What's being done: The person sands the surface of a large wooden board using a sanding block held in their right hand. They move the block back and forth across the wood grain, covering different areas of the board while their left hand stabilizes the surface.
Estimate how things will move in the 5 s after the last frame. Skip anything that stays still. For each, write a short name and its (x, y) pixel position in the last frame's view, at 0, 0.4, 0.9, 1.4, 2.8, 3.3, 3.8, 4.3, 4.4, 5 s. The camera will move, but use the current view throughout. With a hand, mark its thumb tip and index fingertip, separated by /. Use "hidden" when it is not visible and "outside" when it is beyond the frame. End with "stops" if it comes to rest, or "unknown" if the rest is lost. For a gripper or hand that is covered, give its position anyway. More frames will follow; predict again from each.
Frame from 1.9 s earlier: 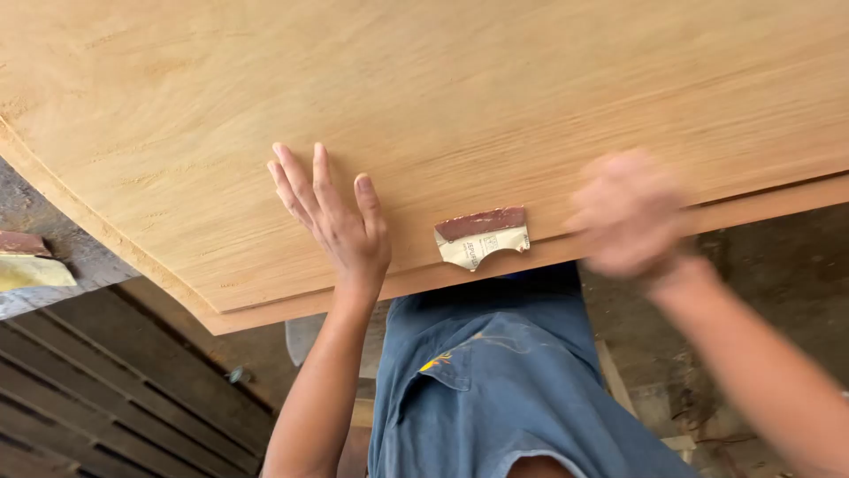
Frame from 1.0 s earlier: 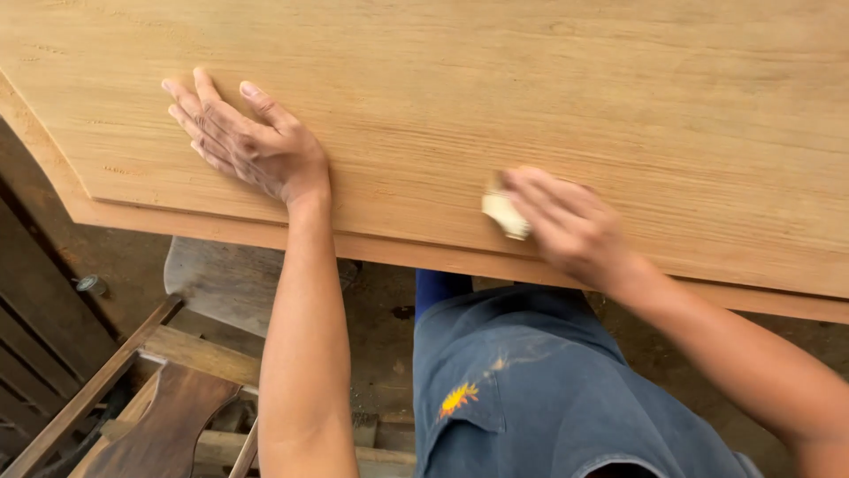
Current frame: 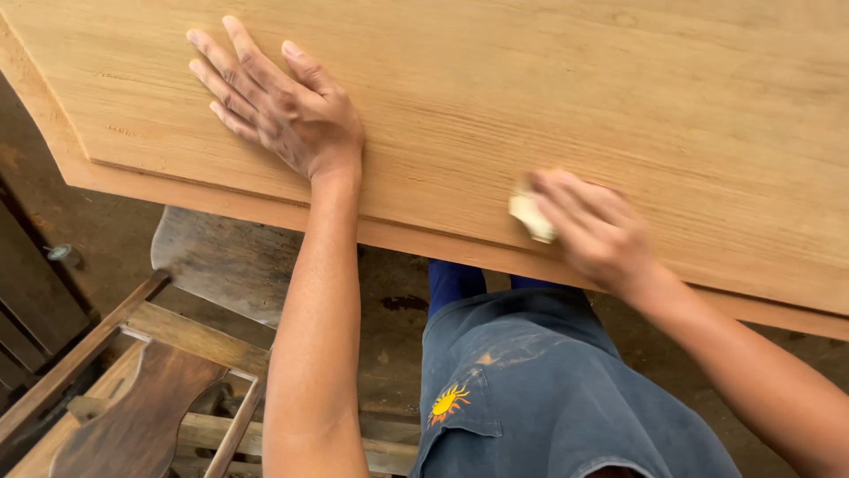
reddish-brown sanding block with cream paper backing: (549, 208) (485, 203) (504, 219) (515, 250) (518, 211) (572, 183) (567, 182) (538, 175) (567, 186) (482, 156)
left hand: (282, 49)/(225, 22) (282, 49)/(226, 20) (284, 48)/(226, 20) (282, 47)/(221, 23) (283, 50)/(232, 24) (281, 51)/(233, 19) (263, 55)/(231, 13) (256, 62)/(231, 16) (262, 59)/(228, 17) (261, 48)/(227, 11)
right hand: (566, 218)/(537, 195) (491, 212)/(467, 196) (509, 233)/(486, 213) (528, 261)/(494, 243) (528, 220)/(505, 200) (592, 197)/(558, 170) (585, 194)/(553, 170) (558, 188)/(523, 169) (575, 192)/(545, 178) (484, 170)/(472, 150)

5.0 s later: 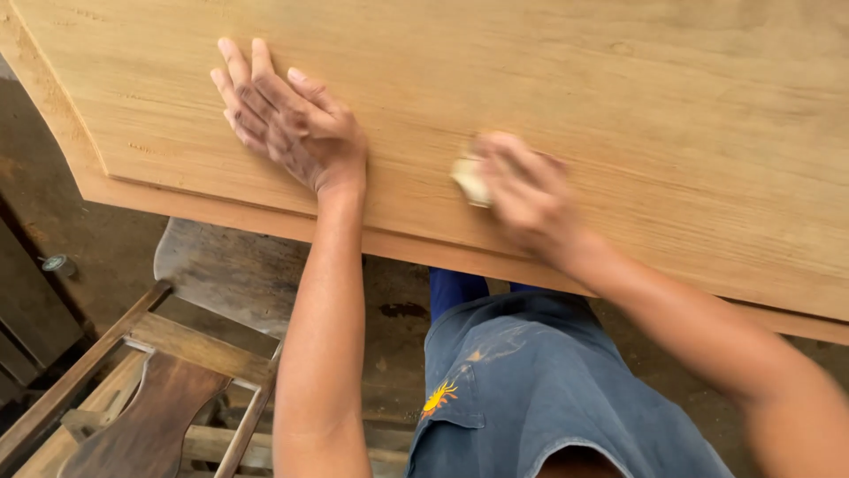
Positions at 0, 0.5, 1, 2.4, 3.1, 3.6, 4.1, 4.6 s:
reddish-brown sanding block with cream paper backing: (494, 174) (492, 155) (465, 135) (495, 142) (534, 188) (524, 192) (546, 147) (591, 131)
right hand: (496, 187)/(484, 168) (495, 169)/(479, 143) (450, 148)/(447, 122) (490, 158)/(481, 144) (543, 201)/(510, 184) (537, 207)/(507, 187) (571, 153)/(531, 139) (613, 141)/(577, 120)

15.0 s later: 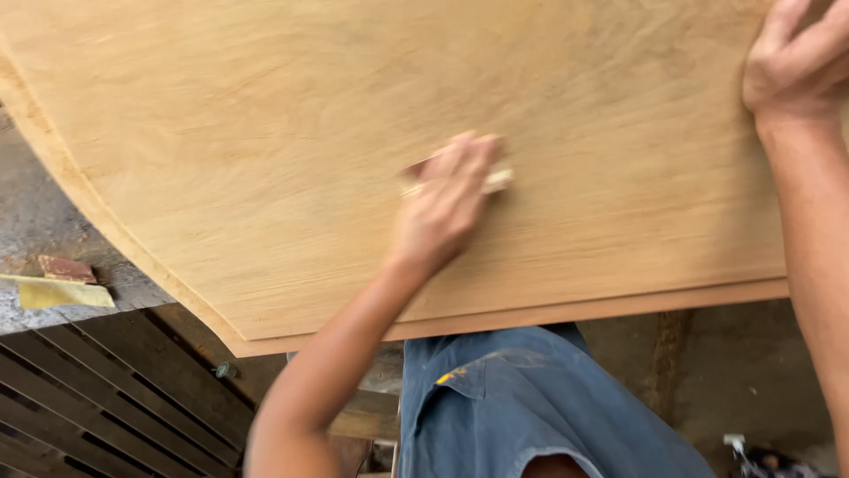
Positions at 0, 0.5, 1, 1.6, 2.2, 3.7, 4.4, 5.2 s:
reddish-brown sanding block with cream paper backing: (460, 175) (433, 171) (490, 138) (498, 153) (423, 182) (374, 175) (449, 147) (323, 166)
left hand: (478, 188)/(492, 153) (438, 185)/(458, 153) (260, 149)/(208, 129) (180, 135)/(121, 137) (181, 134)/(123, 134) (183, 128)/(127, 128) (176, 132)/(122, 129) (169, 139)/(118, 133)

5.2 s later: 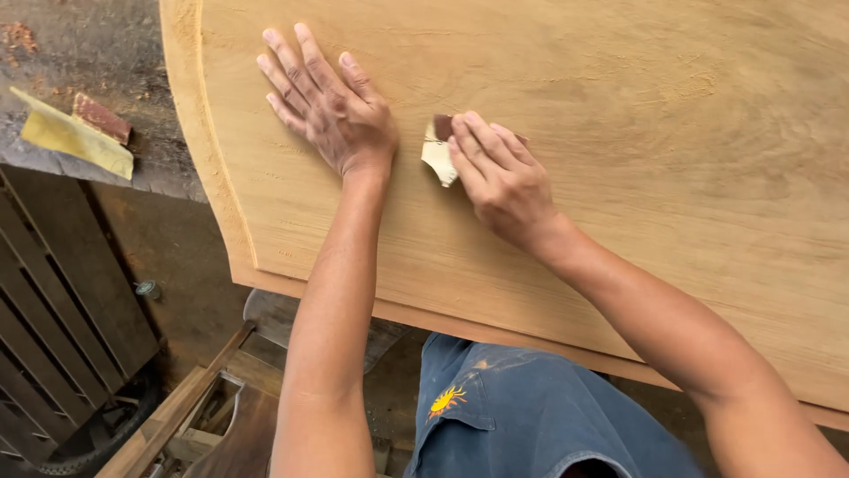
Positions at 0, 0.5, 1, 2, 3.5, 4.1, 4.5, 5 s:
reddish-brown sanding block with cream paper backing: (463, 147) (467, 142) (459, 133) (518, 124) (578, 116) (648, 171) (584, 163) (571, 173)
left hand: (340, 58)/(297, 29) (340, 58)/(297, 27) (348, 56)/(300, 24) (361, 60)/(319, 26) (370, 59)/(326, 22) (367, 58)/(325, 21) (362, 62)/(322, 25) (357, 59)/(315, 24)
right hand: (470, 164)/(452, 141) (473, 158)/(453, 136) (462, 150)/(444, 126) (532, 134)/(509, 118) (595, 127)/(573, 109) (668, 189)/(641, 168) (604, 179)/(580, 161) (584, 185)/(562, 171)

